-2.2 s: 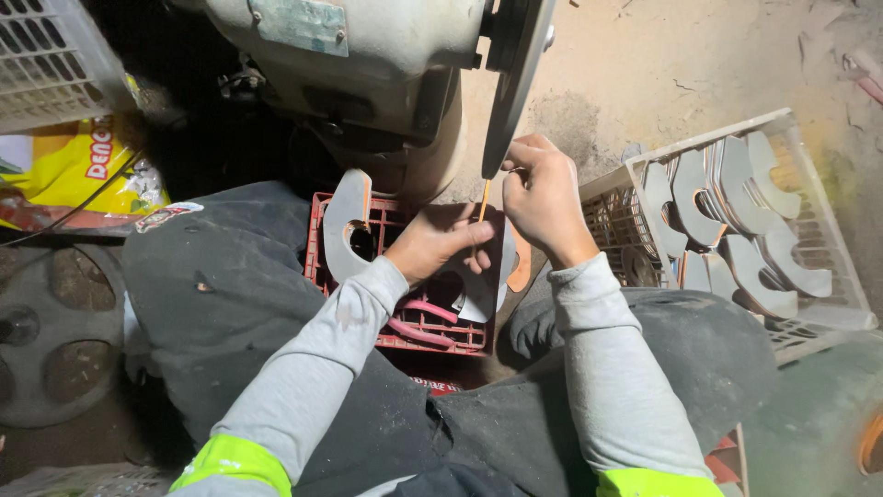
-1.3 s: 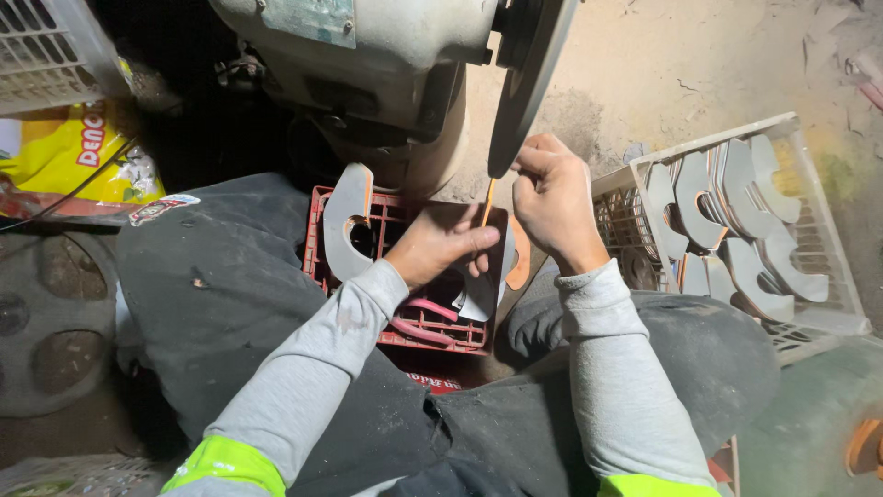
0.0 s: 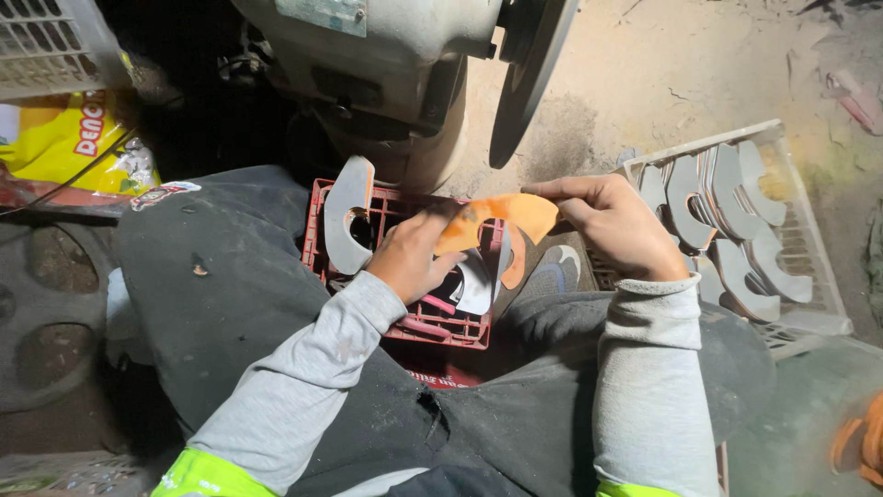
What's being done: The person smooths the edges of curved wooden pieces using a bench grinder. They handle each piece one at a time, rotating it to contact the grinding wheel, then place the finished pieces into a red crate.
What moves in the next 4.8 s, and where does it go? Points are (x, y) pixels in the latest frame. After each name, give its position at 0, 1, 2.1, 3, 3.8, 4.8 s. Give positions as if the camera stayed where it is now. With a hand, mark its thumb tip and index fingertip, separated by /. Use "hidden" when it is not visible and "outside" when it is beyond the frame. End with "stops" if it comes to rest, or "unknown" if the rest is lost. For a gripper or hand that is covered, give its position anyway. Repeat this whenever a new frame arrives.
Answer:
orange curved wooden piece: (502, 208) (490, 179) (513, 186) (490, 190) (491, 186) (474, 254)
gray and white curved wooden piece: (338, 215) (338, 215) (338, 215) (338, 215) (338, 215) (342, 195)
left hand: (459, 255)/(451, 217) (497, 207)/(496, 205) (510, 249)/(502, 207) (495, 243)/(491, 222) (481, 244)/(492, 206) (367, 189)/(340, 154)
right hand: (566, 206)/(533, 193) (524, 154)/(502, 132) (514, 199)/(538, 197) (526, 181)/(504, 142) (520, 165)/(505, 147) (486, 239)/(475, 200)

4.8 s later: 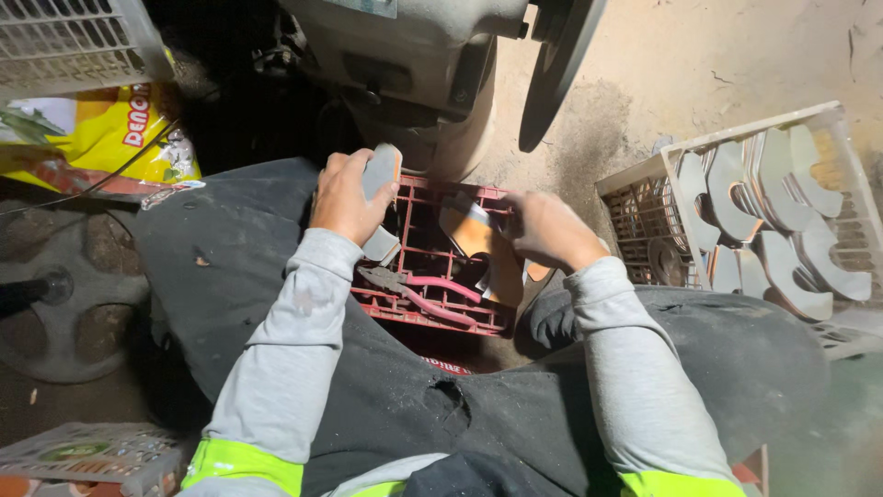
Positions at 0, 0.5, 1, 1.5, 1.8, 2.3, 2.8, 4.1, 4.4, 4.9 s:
gray and white curved wooden piece: (371, 191) (376, 196) (459, 231) (539, 168) (533, 146) (524, 171) (529, 161) (533, 139) (531, 154) (544, 157)
left hand: (395, 185)/(370, 149) (390, 201)/(368, 151) (462, 212)/(430, 165) (517, 235)/(517, 218) (528, 194)/(517, 199) (510, 230)/(514, 200) (520, 211)/(509, 210) (531, 175)/(529, 178) (521, 204)/(518, 193) (524, 227)/(521, 210)
right hand: (515, 237)/(504, 198) (516, 233)/(516, 213) (504, 246)/(510, 221) (572, 127)/(551, 128) (560, 111)/(544, 84) (557, 145)/(540, 123) (560, 129)/(546, 110) (552, 113)/(537, 94) (547, 145)/(530, 117) (567, 151)/(553, 137)

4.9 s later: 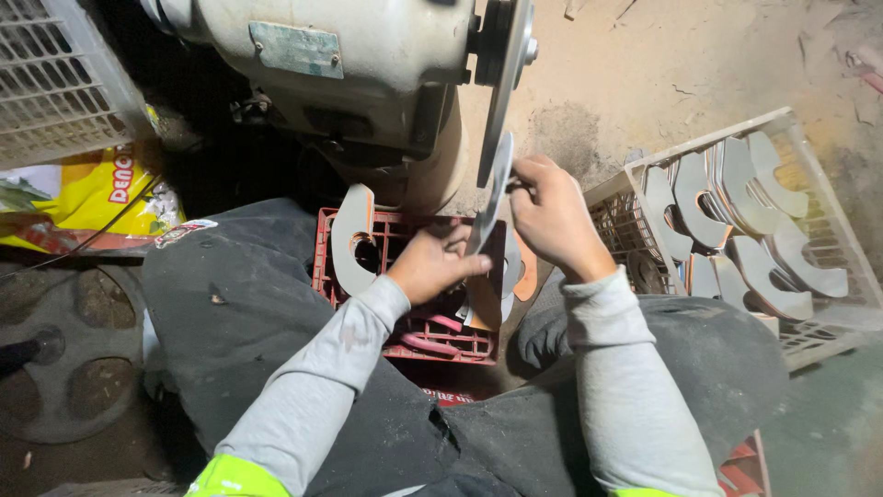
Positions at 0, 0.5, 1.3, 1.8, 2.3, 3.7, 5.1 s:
gray and white curved wooden piece: (495, 197) (484, 215) (480, 203) (483, 244) (478, 208) (473, 200) (481, 210)
left hand: (490, 261)/(488, 244) (482, 276)/(479, 260) (481, 249)/(478, 245) (515, 326)/(495, 283) (498, 254)/(490, 207) (485, 240)/(483, 201) (491, 284)/(477, 222)
right hand: (521, 187)/(507, 174) (511, 200)/(487, 187) (495, 191)/(487, 170) (510, 255)/(506, 208) (511, 164)/(496, 147) (512, 166)/(494, 153) (511, 192)/(494, 183)

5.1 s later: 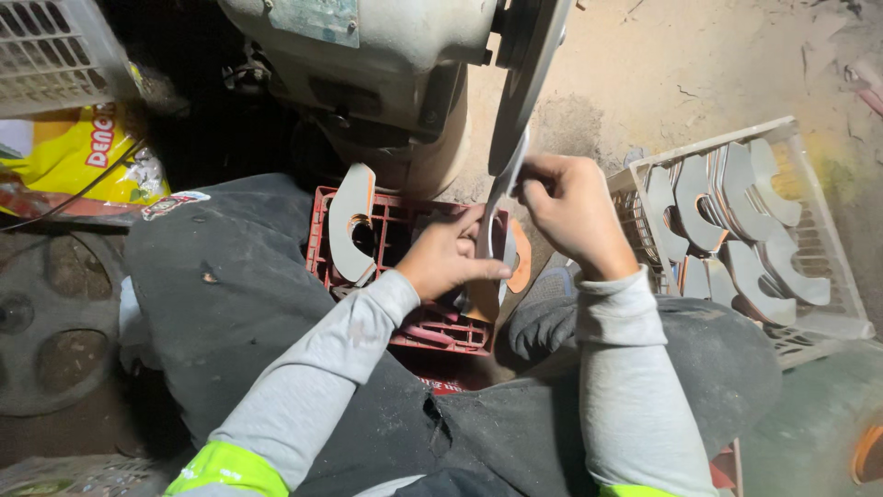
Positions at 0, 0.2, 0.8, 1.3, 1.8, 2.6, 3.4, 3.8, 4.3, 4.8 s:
gray and white curved wooden piece: (498, 197) (492, 196) (498, 198) (488, 194) (496, 225) (491, 184) (491, 170) (512, 205) (492, 168) (496, 212)
left hand: (503, 274)/(490, 209) (503, 246)/(503, 199) (476, 273)/(459, 227) (504, 237)/(502, 193) (456, 258)/(466, 197) (494, 224)/(503, 203) (498, 195)/(499, 191) (477, 263)/(471, 211) (500, 197)/(507, 177) (487, 276)/(488, 227)
right hand: (534, 181)/(516, 170) (529, 164)/(510, 146) (564, 183)/(539, 171) (533, 165)/(511, 152) (531, 233)/(520, 221) (516, 172)/(505, 136) (516, 145)/(502, 129) (556, 202)/(534, 186) (521, 134)/(506, 107) (530, 210)/(507, 197)

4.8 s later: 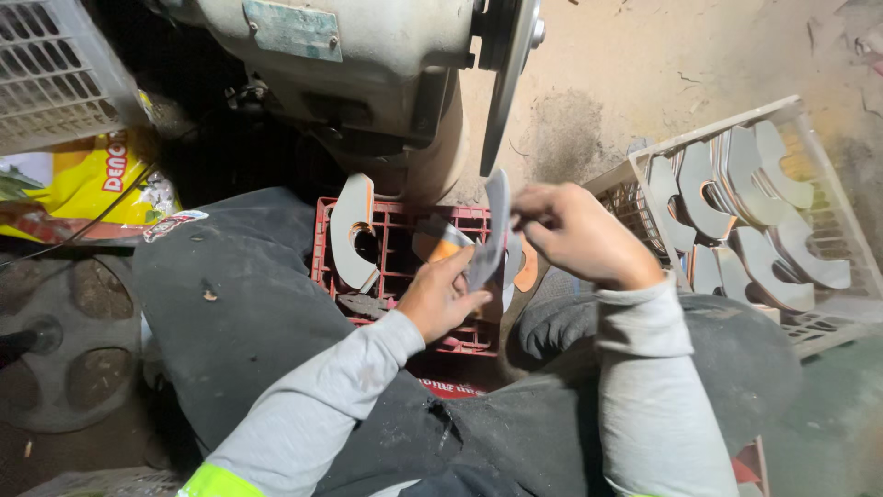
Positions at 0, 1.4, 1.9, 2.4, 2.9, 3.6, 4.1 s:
gray and white curved wooden piece: (497, 231) (502, 230) (471, 252) (456, 262) (440, 256) (474, 273) (474, 273)
gray and white curved wooden piece: (344, 232) (344, 232) (344, 232) (344, 232) (335, 230) (395, 232) (503, 225)
left hand: (492, 295)/(491, 245) (483, 280)/(468, 231) (446, 240)/(449, 252) (424, 240)/(412, 224) (363, 232)/(332, 203) (394, 239)/(390, 220) (487, 266)/(476, 229)
right hand: (531, 228)/(507, 216) (545, 213)/(516, 196) (516, 258)/(511, 244) (488, 265)/(507, 245) (460, 272)/(486, 236) (462, 233)/(471, 241) (512, 184)/(517, 186)

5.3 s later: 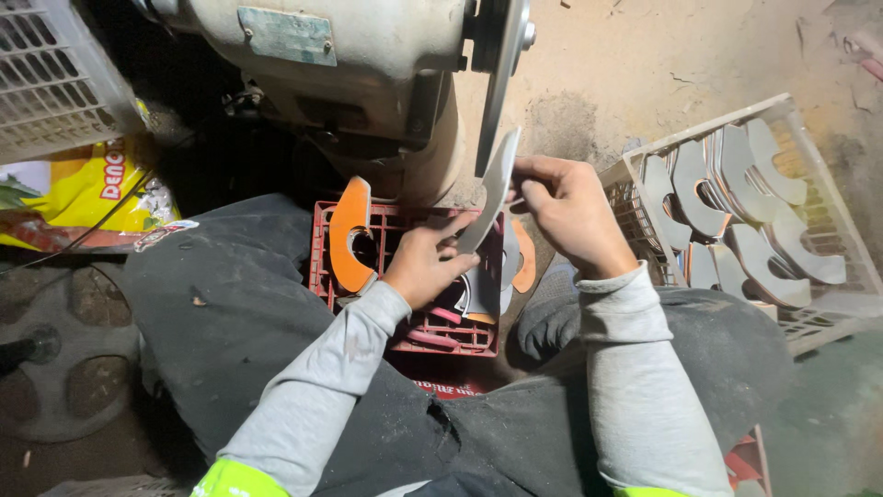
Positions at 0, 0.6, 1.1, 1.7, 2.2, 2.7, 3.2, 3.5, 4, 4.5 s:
gray and white curved wooden piece: (494, 197) (480, 185) (493, 185) (477, 189) (489, 184) (474, 201) (493, 247) (489, 208) (481, 182) (470, 205)
left hand: (473, 262)/(476, 218) (484, 223)/(480, 205) (481, 254)/(485, 214) (481, 230)/(480, 219) (482, 252)/(479, 208) (472, 251)/(481, 229) (489, 295)/(472, 240) (490, 266)/(485, 225) (488, 211)/(494, 203) (478, 264)/(464, 227)
right hand: (525, 186)/(501, 167) (513, 148)/(497, 135) (529, 181)/(501, 160) (501, 166)/(486, 144) (523, 181)/(504, 165) (499, 197)/(478, 161) (524, 244)/(516, 228) (541, 154)/(522, 161) (524, 155)/(494, 125) (531, 198)/(501, 195)

